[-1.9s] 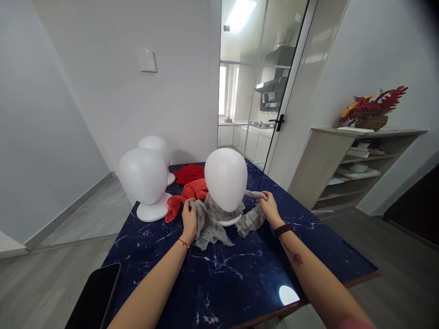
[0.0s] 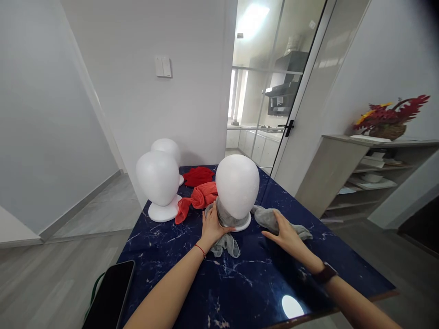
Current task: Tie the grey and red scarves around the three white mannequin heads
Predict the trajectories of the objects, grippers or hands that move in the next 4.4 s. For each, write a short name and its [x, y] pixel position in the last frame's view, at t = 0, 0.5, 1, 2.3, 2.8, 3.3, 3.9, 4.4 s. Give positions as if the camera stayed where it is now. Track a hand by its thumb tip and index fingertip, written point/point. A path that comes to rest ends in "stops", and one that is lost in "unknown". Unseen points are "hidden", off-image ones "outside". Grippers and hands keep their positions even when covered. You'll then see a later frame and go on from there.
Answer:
grey scarf: [269, 219] [230, 219] [300, 229] [213, 201] [227, 290] [198, 253] [162, 253] [153, 244]
white foam mannequin head: [237, 190] [237, 191] [238, 191] [243, 178] [236, 191] stops
left hand: [234, 229]/[215, 200] [233, 229]/[213, 201] [233, 230]/[218, 203] [221, 216]/[218, 207] unknown
right hand: [266, 225]/[271, 210] [248, 158]/[246, 157] [298, 186]/[294, 179] [219, 184]/[214, 174] [237, 273]/[232, 268] [190, 226]/[187, 231] [183, 286]/[165, 261] [239, 218]/[252, 205]

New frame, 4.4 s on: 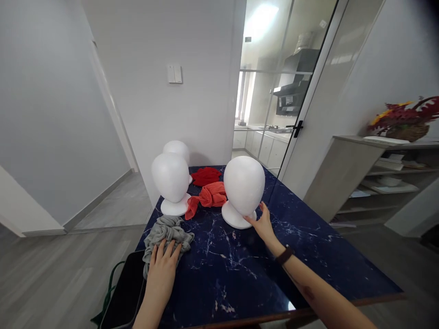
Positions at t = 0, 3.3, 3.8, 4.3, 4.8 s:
grey scarf: [167, 236] [239, 230] [226, 242] [223, 240] [220, 238]
white foam mannequin head: [244, 190] hidden [164, 225] stops
right hand: [245, 217]/[258, 204] [245, 220]/[242, 222] [224, 244]/[220, 219] unknown

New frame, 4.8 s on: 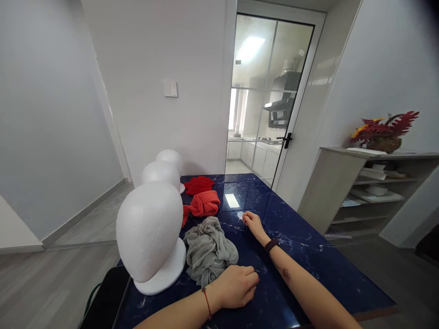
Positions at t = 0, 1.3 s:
right hand: [244, 218]/[242, 220] [252, 216]/[252, 215]

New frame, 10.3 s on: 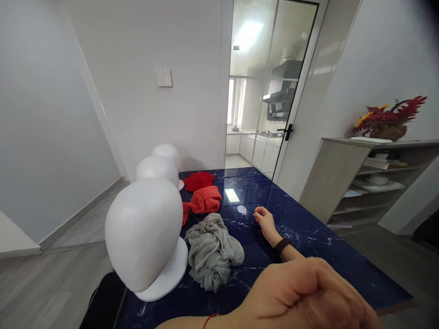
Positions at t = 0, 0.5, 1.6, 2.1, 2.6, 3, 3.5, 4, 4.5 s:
left hand: [358, 314]/outside [272, 309]/[274, 311] [266, 293]/[275, 299] [274, 303]/[274, 296] [282, 317]/[272, 308] [275, 317]/[275, 313] [277, 314]/[276, 312] [271, 318]/[277, 314] [280, 317]/[274, 310]

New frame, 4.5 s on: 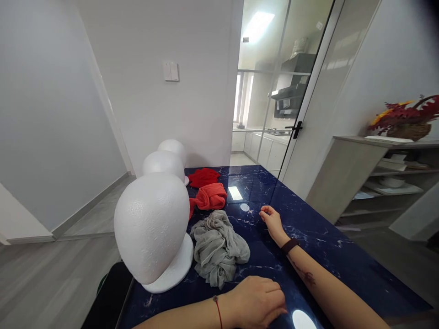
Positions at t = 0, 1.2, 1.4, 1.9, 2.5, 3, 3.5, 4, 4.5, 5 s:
left hand: [288, 317]/[281, 310] outside/[270, 316] [289, 320]/[280, 311] [281, 308]/[277, 309] [281, 314]/[276, 314] [283, 324]/[277, 313] [284, 321]/[280, 314] [282, 322]/[279, 315] [280, 321]/[281, 315] outside/[282, 318]

